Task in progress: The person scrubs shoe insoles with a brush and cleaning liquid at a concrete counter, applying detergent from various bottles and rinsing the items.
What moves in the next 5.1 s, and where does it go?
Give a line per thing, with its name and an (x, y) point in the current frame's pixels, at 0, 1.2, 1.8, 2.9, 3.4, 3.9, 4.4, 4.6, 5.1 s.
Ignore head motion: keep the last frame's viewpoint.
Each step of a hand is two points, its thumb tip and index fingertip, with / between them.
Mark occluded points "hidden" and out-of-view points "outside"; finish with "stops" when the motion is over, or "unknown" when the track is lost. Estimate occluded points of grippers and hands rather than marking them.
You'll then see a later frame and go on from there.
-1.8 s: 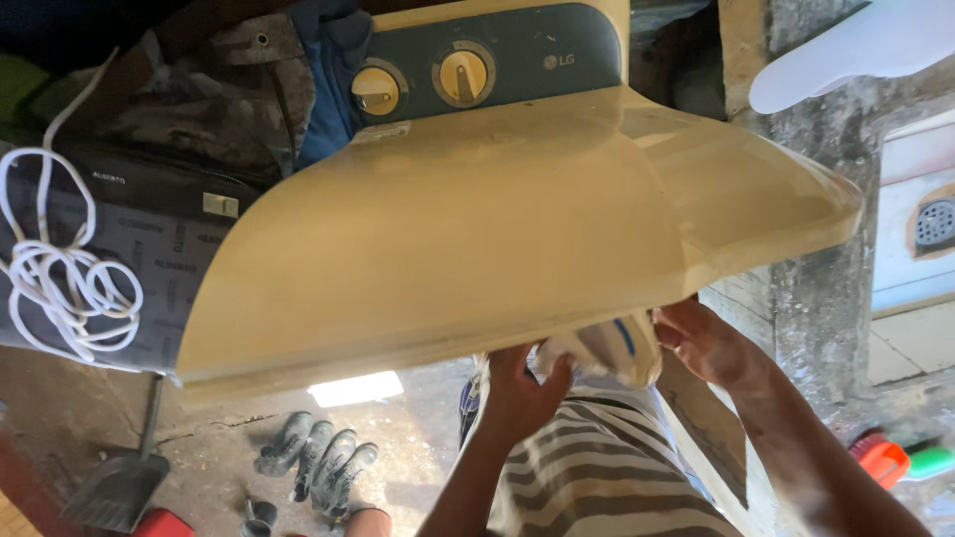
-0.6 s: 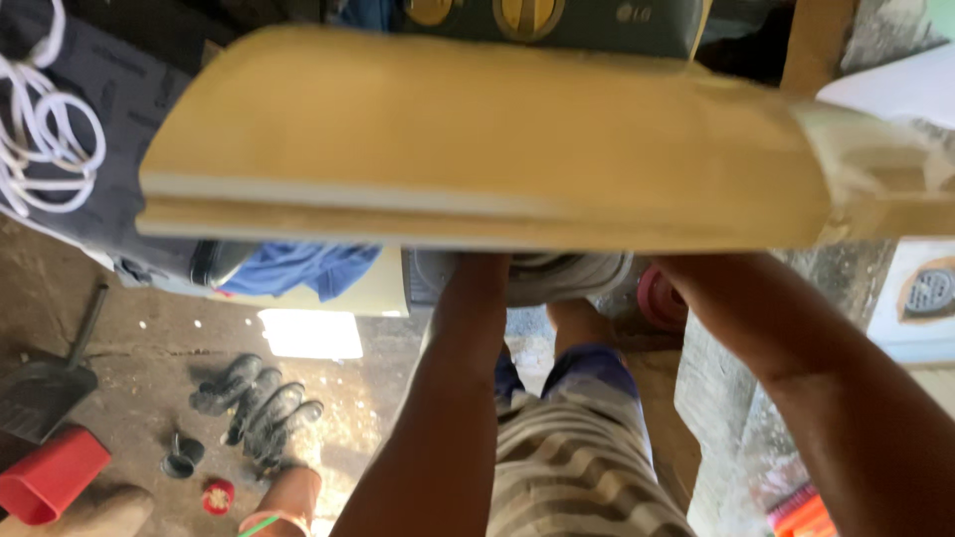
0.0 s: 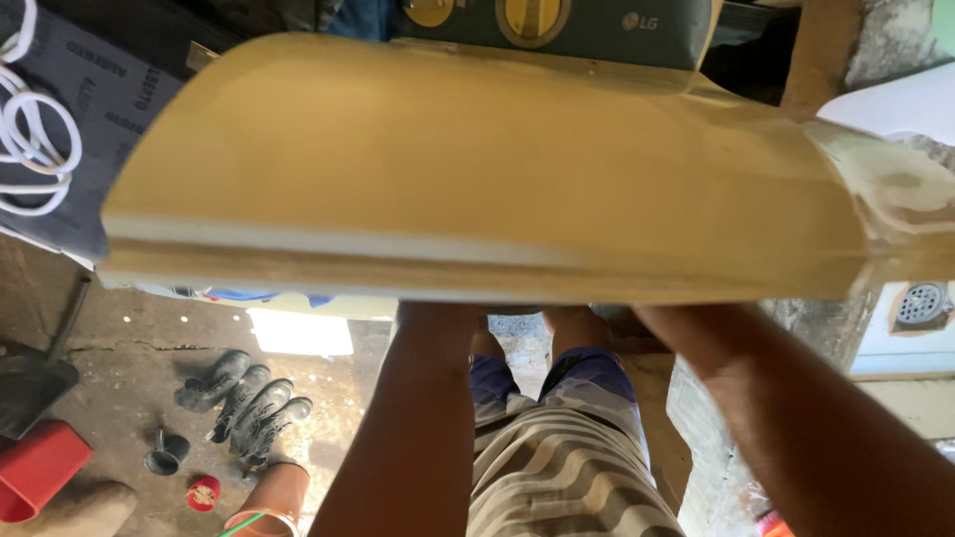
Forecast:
cream washing machine lid: (507, 172) (507, 172) (514, 208) (626, 309) stops
cream timer knob: (531, 15) (531, 15) (531, 15) (590, 77) (493, 35) (530, 49) (576, 68) stops
white insole: (903, 107) (903, 107) (903, 107) (903, 107) (903, 107) (903, 107) (860, 189) (880, 176) (831, 503)
white insole with dark stains: hidden hidden hidden hidden outside outside outside (935, 192) (804, 471)
left hand: (455, 191)/(461, 182) (466, 274)/(438, 240) (349, 278)/(363, 237) (561, 90)/(538, 78) (529, 83)/(511, 60) (545, 60)/(539, 25) (807, 213)/(864, 174) (782, 206)/(808, 187) (746, 477)/(739, 468)
right hand: (587, 259)/(591, 228) (643, 286)/(622, 250) (842, 239)/(747, 166) (635, 400)/(648, 379) (648, 445)/(661, 426) (673, 468)/(684, 449) outside/(710, 522) outside/(694, 530) (795, 534)/(792, 518)

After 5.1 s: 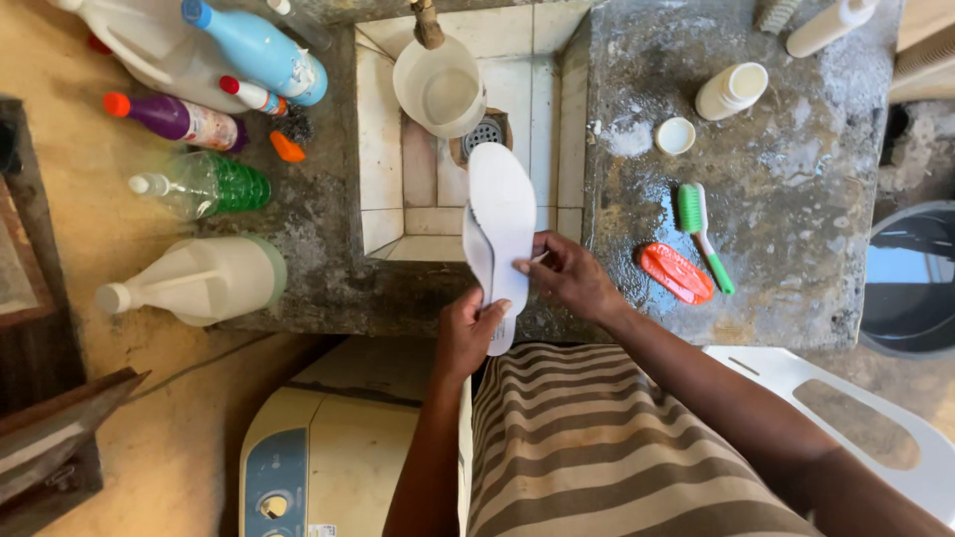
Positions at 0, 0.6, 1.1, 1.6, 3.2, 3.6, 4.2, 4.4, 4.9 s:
white insole: (503, 227) (535, 216) (541, 285) (478, 306) (443, 290) (437, 286) (444, 285) (426, 298) (425, 300)
white insole with dark stains: (480, 261) (507, 261) (373, 299) (304, 292) stops
orange scrub brush: (675, 273) (675, 273) (675, 273) (675, 273) (372, 120) (369, 112) (565, 236) (441, 264) (457, 283)
left hand: (498, 303)/(502, 297) (503, 307)/(505, 291) (379, 341)/(376, 331) (458, 326)/(463, 314) (398, 278)/(391, 282) (406, 275)/(391, 277) (415, 279)/(409, 291) stops
right hand: (524, 266)/(525, 252) (549, 244)/(553, 244) (569, 270)/(558, 261) (518, 297)/(500, 287) (398, 128)/(390, 110) (382, 114)/(381, 92) (570, 241)/(589, 230) (463, 275)/(472, 259) (475, 295)/(470, 267)

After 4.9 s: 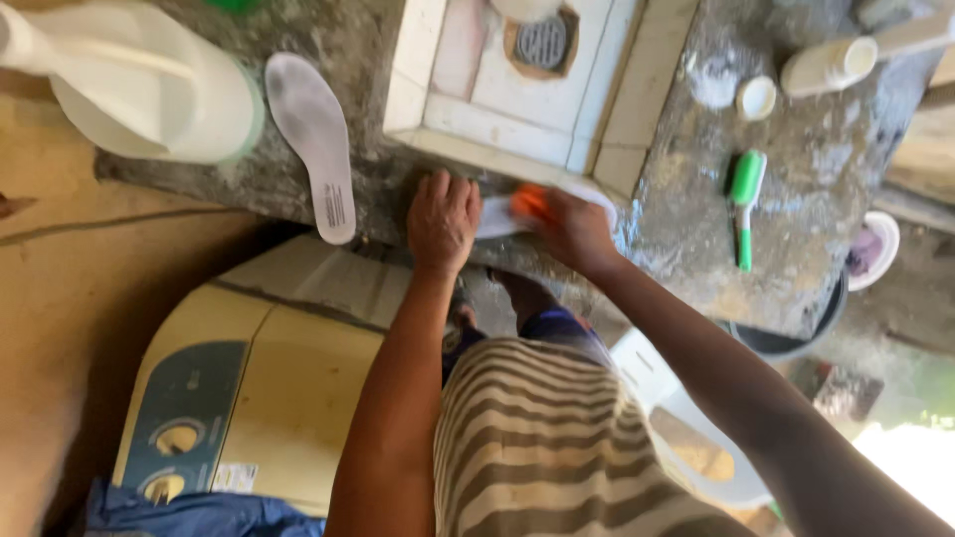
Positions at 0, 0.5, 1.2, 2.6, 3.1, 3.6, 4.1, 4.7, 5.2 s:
white insole: (504, 213) (528, 221) (525, 219) (532, 224) (506, 226) (505, 221) (530, 230) (532, 216) (524, 201)
orange scrub brush: (533, 204) (605, 221) (559, 230) (620, 215) (552, 203) (522, 213) (688, 225) (685, 200) (682, 171)
left hand: (474, 182)/(462, 194) (475, 189)/(461, 202) (473, 185)/(459, 198) (467, 185)/(452, 203) (466, 185)/(452, 201) (463, 186)/(447, 199) (463, 189)/(447, 200) (458, 175)/(445, 192) (446, 169)/(435, 189)
right hand: (527, 225)/(533, 190) (583, 227)/(591, 207) (555, 244)/(554, 217) (589, 227)/(597, 214) (547, 226)/(558, 205) (517, 233)/(530, 211) (667, 224)/(688, 213) outside outside

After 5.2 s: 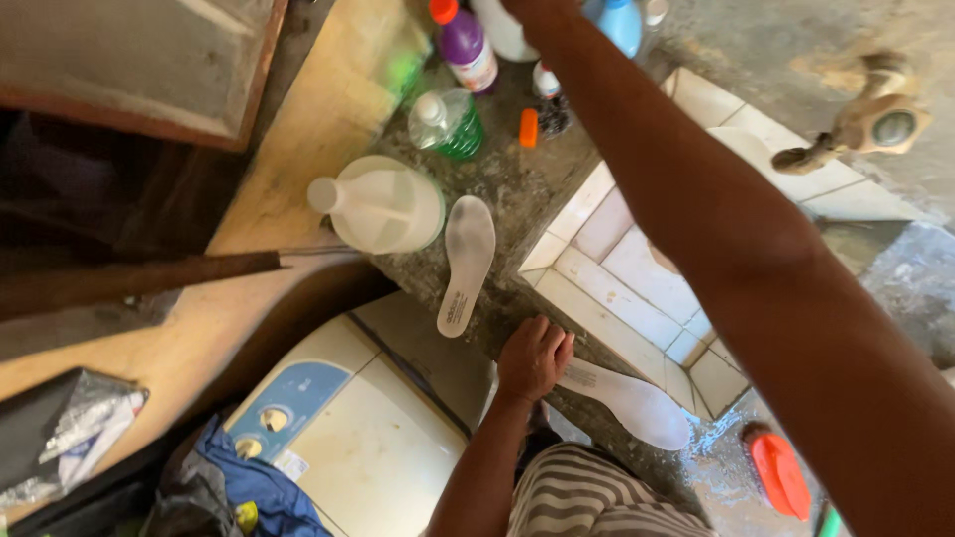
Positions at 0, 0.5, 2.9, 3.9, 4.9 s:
white insole: (619, 397) (610, 391) (590, 388) (609, 405) (626, 413)
translucent jug of pale green liquid: (384, 204) (384, 204) (384, 204) (653, 328) (751, 359)
large white jug with red cap: (504, 27) (503, 47) (438, 40) (689, 22) (689, 22)
left hand: (571, 334)/(553, 343) (568, 326)/(549, 334) (545, 330)/(529, 336) (581, 341)/(566, 341) (592, 377)/(582, 357)
right hand: outside/(472, 0) (598, 55)/(607, 70) (453, 15)/(468, 13) (682, 355)/(693, 339) (813, 532)/outside

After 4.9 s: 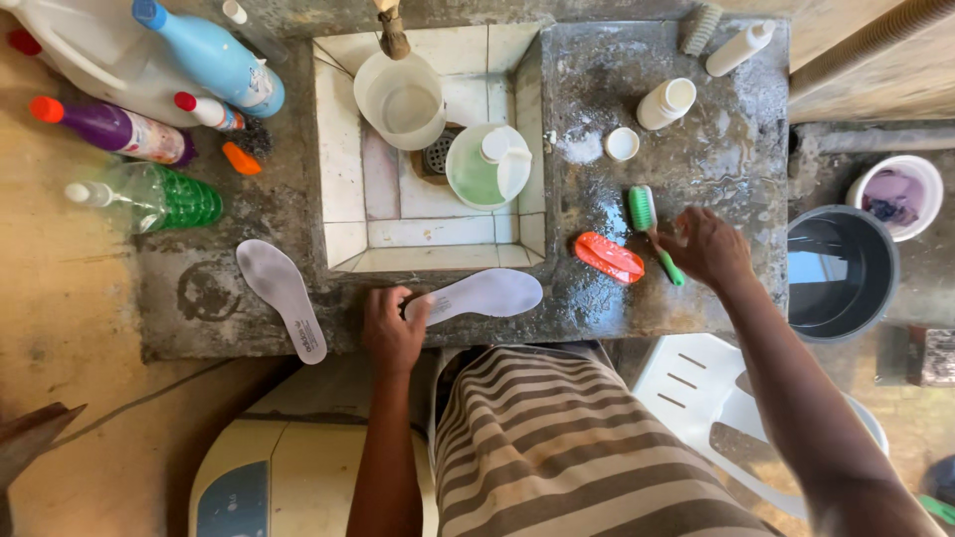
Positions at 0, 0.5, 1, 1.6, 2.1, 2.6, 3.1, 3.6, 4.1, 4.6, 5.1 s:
white insole: (475, 295) (488, 300) (483, 310) (483, 318) (501, 309) (496, 311) (492, 315) (485, 317) (482, 318) (492, 303) (489, 305)
green and white handled brush: (652, 233) (564, 238) (537, 265) (503, 297) (467, 321) (535, 316) (557, 311) (532, 301) (505, 291) (493, 300) (485, 303)
left hand: (428, 299)/(407, 295) (446, 322)/(428, 302) (444, 333)/(428, 316) (446, 305)/(423, 283) (440, 304)/(427, 281) (437, 304)/(428, 280) (436, 311)/(426, 284) (433, 310)/(421, 283) (434, 309)/(422, 282) (456, 298)/(441, 275) (463, 298)/(451, 270)
right hand: (656, 231)/(680, 226) (599, 269)/(592, 242) (496, 204)/(498, 201) (529, 335)/(506, 301) (518, 373)/(491, 329) (566, 363)/(534, 317) (572, 343)/(544, 309) (549, 339)/(522, 302) (542, 323)/(514, 292) (536, 332)/(505, 298) (527, 348)/(500, 305)

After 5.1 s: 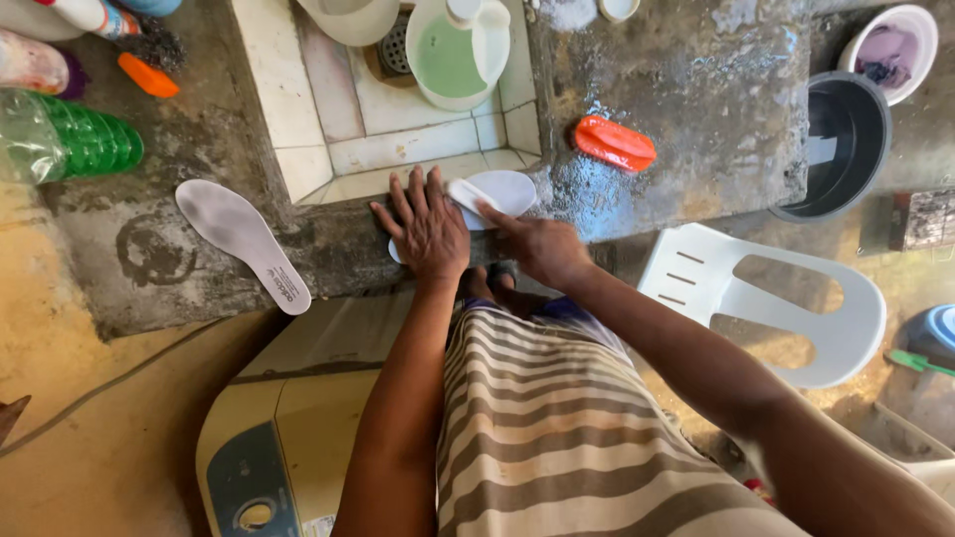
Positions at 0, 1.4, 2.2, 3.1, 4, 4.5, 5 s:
white insole: (480, 204) (496, 211) (488, 219) (485, 223) (491, 210) (488, 217) (471, 227)
orange scrub brush: (613, 143) (587, 176) (559, 207) (537, 220) (483, 232) (494, 237) (494, 204)
green and white handled brush: (477, 201) (670, 122) stops
left hand: (451, 198)/(434, 167) (438, 207)/(427, 180) (436, 208)/(423, 183) (434, 207)/(423, 184) (433, 205)/(422, 181) (435, 211)/(423, 186) (438, 212)/(426, 186)
right hand: (526, 248)/(495, 203) (578, 187)/(584, 166) (544, 225)/(536, 207) (530, 235)/(520, 223) (503, 246)/(493, 229) (513, 253)/(503, 235) (491, 219)/(496, 199)

